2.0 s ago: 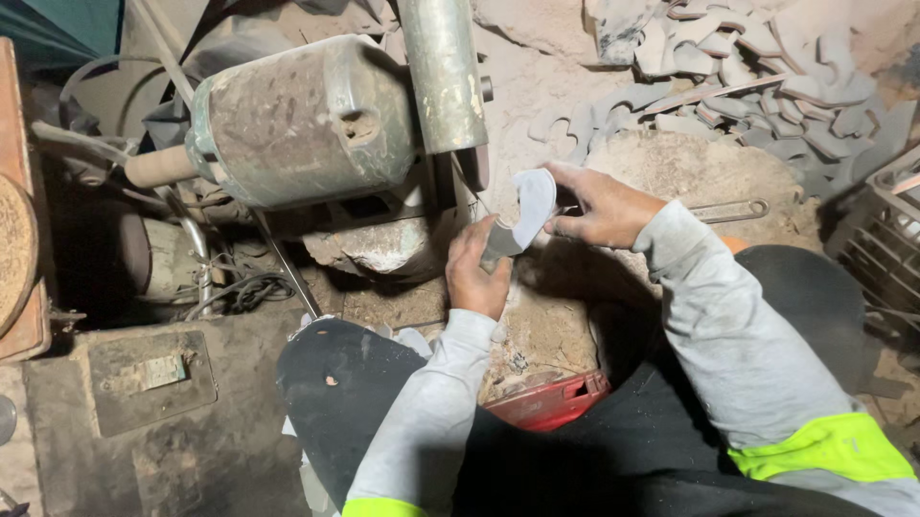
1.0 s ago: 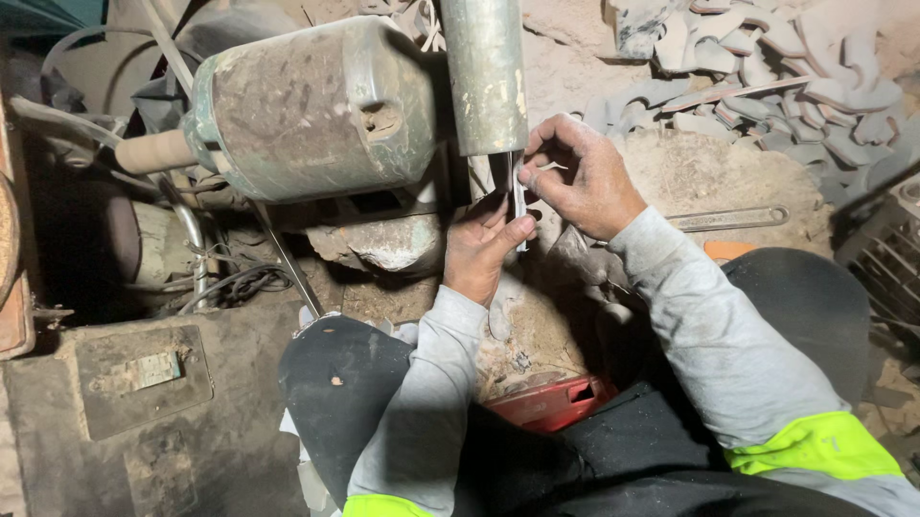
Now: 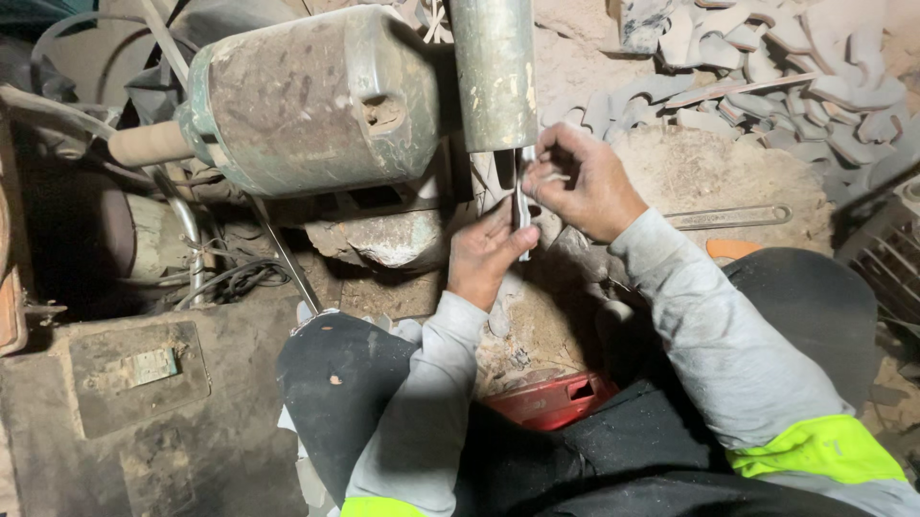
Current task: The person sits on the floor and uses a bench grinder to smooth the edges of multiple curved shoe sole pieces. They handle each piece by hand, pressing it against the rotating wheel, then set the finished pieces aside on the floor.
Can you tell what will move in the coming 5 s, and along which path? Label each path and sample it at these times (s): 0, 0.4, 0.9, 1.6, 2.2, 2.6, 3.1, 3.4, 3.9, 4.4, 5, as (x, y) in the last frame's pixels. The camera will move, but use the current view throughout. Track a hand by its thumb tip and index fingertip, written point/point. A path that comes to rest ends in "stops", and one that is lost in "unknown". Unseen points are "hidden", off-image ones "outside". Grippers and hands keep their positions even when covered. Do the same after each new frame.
curved gray shoe sole piece: (522, 198) (530, 174) (522, 200) (522, 186) (523, 210) (521, 204) (526, 201) (522, 207) (525, 206) (523, 213) (528, 186)
left hand: (534, 234)/(519, 196) (538, 225)/(529, 187) (528, 236)/(528, 200) (533, 225)/(529, 190) (537, 260)/(508, 225) (530, 242)/(534, 215) (539, 255)/(511, 216) (531, 245)/(530, 211) (538, 260)/(517, 220) (541, 266)/(521, 227) (537, 233)/(528, 186)
right hand: (527, 185)/(535, 156) (540, 174)/(546, 145) (530, 187)/(534, 162) (535, 175)/(543, 151) (531, 221)/(535, 198) (525, 193)/(531, 173) (535, 210)/(530, 177) (528, 192)/(535, 176) (540, 211)/(534, 185) (525, 219)/(520, 190) (539, 173)/(546, 156)

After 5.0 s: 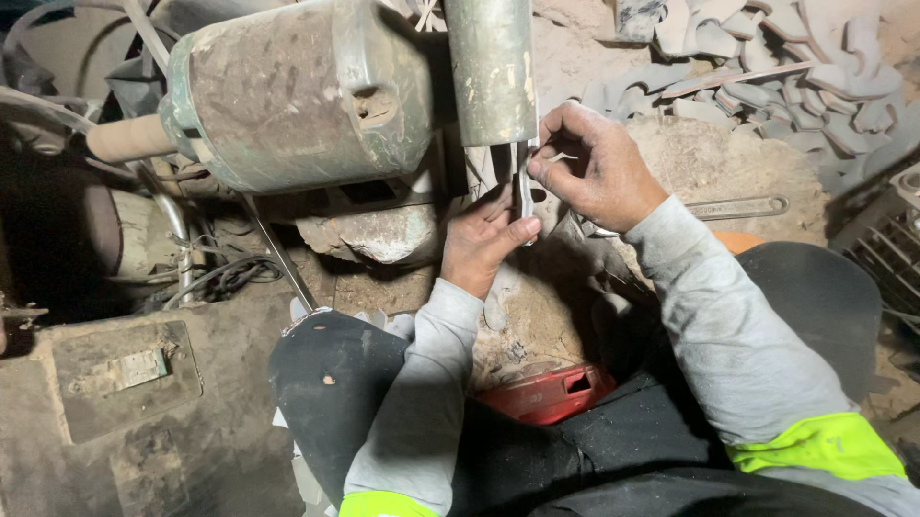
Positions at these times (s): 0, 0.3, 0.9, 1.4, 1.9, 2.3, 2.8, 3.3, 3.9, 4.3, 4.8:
curved gray shoe sole piece: (523, 180) (521, 178) (525, 172) (522, 178) (526, 180) (525, 161) (515, 190) (498, 240) (247, 338) (235, 455) hidden
curved gray sole piece with orange-striped edge: (496, 306) (496, 306) (496, 306) (496, 306) (496, 306) (496, 306) (496, 306) (496, 306) (496, 306) (496, 306) (495, 270)
left hand: (533, 227)/(523, 179) (531, 222)/(525, 176) (534, 236)/(513, 188) (529, 218)/(520, 170) (524, 239)/(511, 213) (530, 225)/(517, 181) (522, 237)/(519, 198) (500, 295)/(468, 239) (319, 368)/(232, 342) (291, 434)/(264, 415) (237, 381)/(210, 369)
right hand: (535, 166)/(542, 148) (532, 162)/(544, 137) (539, 185)/(538, 159) (530, 159)/(536, 142) (539, 200)/(538, 171) (534, 165)/(541, 139) (521, 178)/(529, 165) (538, 262)/(527, 248) (553, 263)/(546, 253) (481, 276)/(488, 275) (489, 303)/(484, 297)

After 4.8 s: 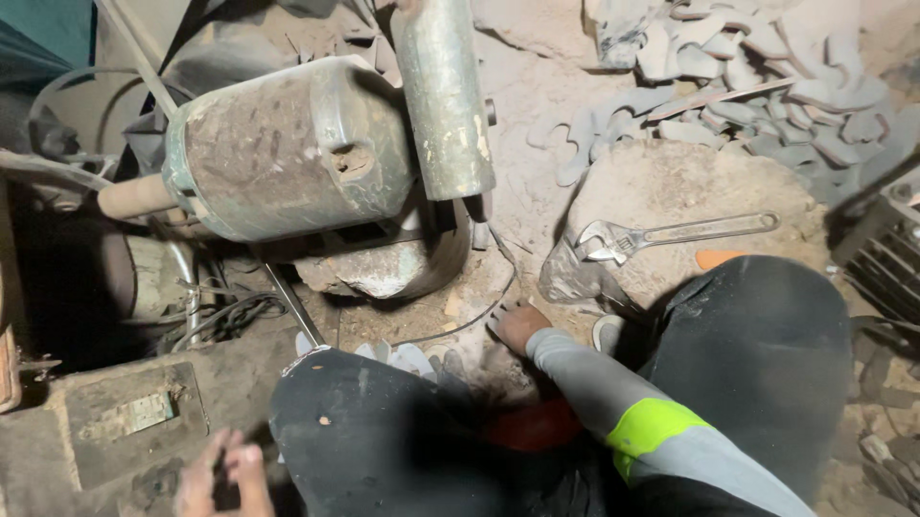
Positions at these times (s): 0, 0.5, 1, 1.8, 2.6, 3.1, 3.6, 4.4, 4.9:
curved gray sole piece with orange-striped edge: (492, 299) (523, 185) (537, 165) (557, 200) (524, 188) (519, 163) (514, 162) (499, 146) (502, 178)
left hand: (244, 419)/(218, 408) (551, 320)/(532, 282) (581, 249)/(592, 252) (556, 267)/(545, 254) (591, 233)/(573, 221) (626, 129)/(631, 98) (581, 206)/(604, 187) (523, 213)/(534, 205) (561, 227)/(560, 239)
right hand: (491, 330)/(486, 323) (523, 174)/(534, 170) (531, 176)/(523, 151) (557, 205)/(541, 181) (516, 201)/(530, 191) (521, 172)/(531, 163) (514, 177)/(530, 174) (499, 142)/(511, 144) (507, 171)/(518, 163)

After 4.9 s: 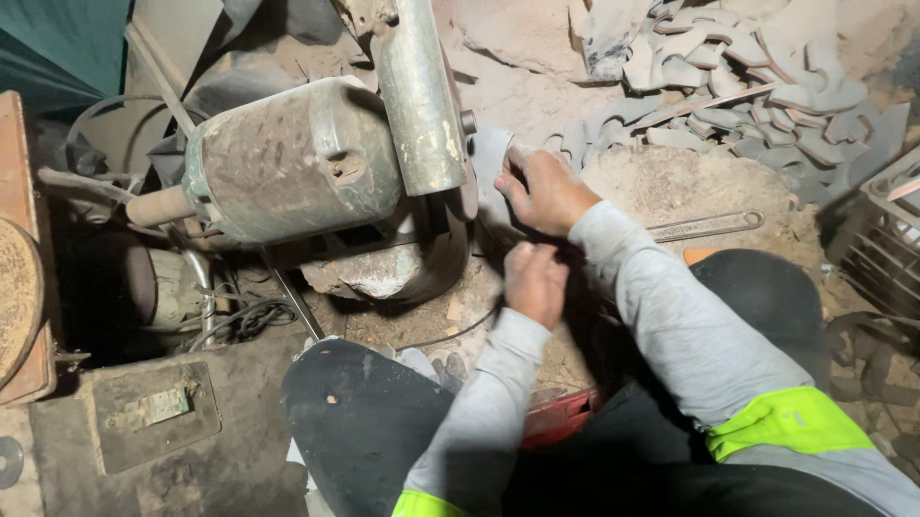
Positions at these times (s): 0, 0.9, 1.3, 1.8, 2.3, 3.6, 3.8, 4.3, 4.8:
curved gray sole piece with orange-striped edge: (490, 184) (525, 212) (514, 213) (509, 202) (532, 235) (511, 189) (513, 207) (521, 214) (505, 203)
left hand: (554, 231)/(553, 243) (514, 242)/(517, 241) (522, 256)/(533, 261) (511, 243)/(529, 250) (552, 284)/(563, 280) (578, 241)/(585, 244) (528, 252)/(528, 252) (556, 253)/(558, 239) (547, 232)/(566, 228)
right hand: (499, 179)/(510, 171) (532, 216)/(531, 202) (500, 184)/(506, 185) (493, 169)/(505, 163) (509, 212)/(514, 204) (499, 168)/(505, 158) (508, 182)/(512, 174) (517, 172)/(522, 175) (494, 165)/(506, 166)

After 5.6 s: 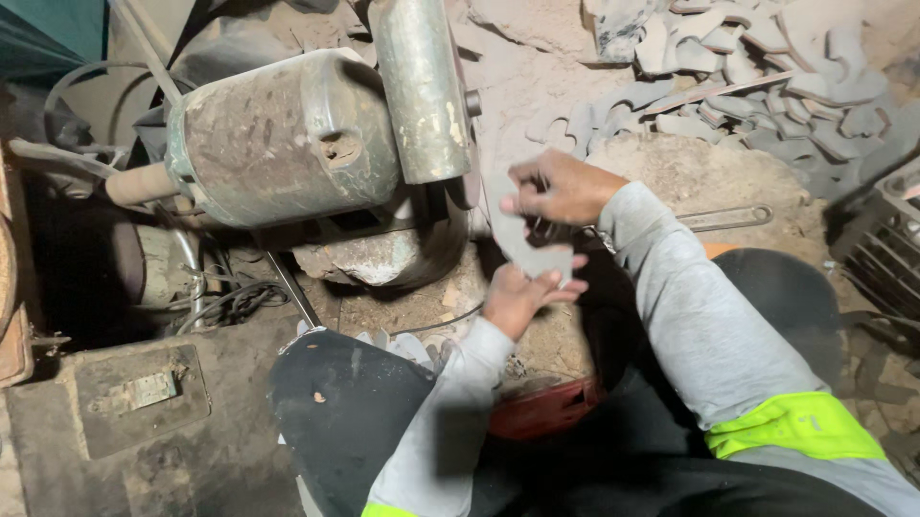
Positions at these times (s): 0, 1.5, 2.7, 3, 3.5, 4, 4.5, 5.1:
curved gray sole piece with orange-striped edge: (513, 237) (513, 245) (509, 198) (492, 170) (491, 170) (490, 183) (509, 224) (493, 202)
left hand: (552, 274)/(563, 251) (555, 281)/(566, 265) (531, 232)/(508, 209) (511, 221)/(503, 215) (507, 216)/(498, 200) (506, 228)/(499, 211) (506, 270)/(478, 230) (513, 250)/(492, 214)
right hand: (505, 207)/(538, 198) (500, 210)/(528, 218) (514, 202)/(519, 189) (506, 189)/(506, 167) (496, 182)/(500, 157) (495, 192)/(499, 174) (523, 250)/(514, 228) (499, 214)/(503, 186)

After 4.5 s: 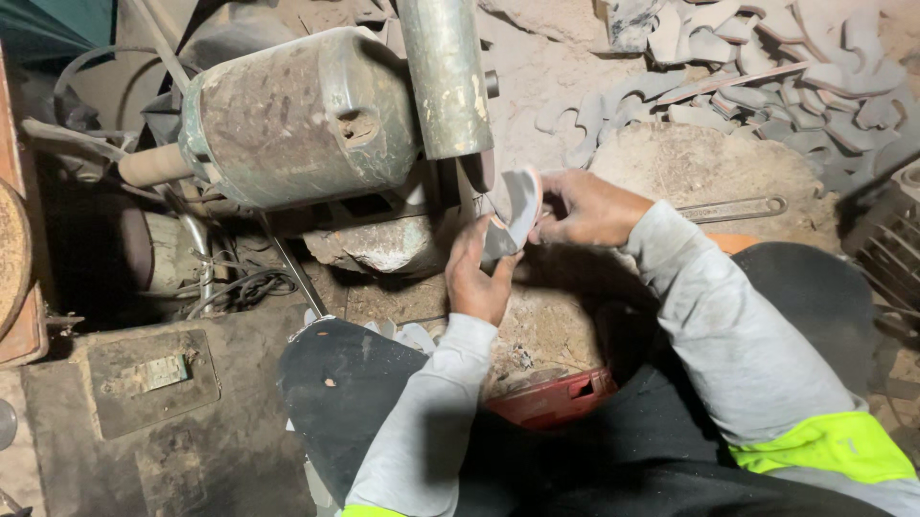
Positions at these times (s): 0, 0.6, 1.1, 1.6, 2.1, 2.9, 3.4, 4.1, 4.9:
curved gray sole piece with orange-striped edge: (519, 213) (503, 192) (504, 188) (518, 205) (515, 197) (514, 169) (505, 182) (525, 220) (511, 168)
left hand: (515, 260)/(487, 219) (522, 240)/(501, 204) (520, 245)/(504, 208) (519, 260)/(499, 219) (522, 252)/(501, 210) (524, 232)/(505, 194) (522, 217)/(513, 180) (505, 260)/(487, 223) (527, 228)/(517, 193)
right hand: (534, 239)/(525, 217) (510, 202)/(514, 173) (511, 203)/(516, 173) (534, 231)/(527, 200) (530, 219)/(526, 189) (522, 204)/(525, 162) (512, 179)/(515, 143) (546, 229)/(526, 195) (518, 180)/(521, 152)

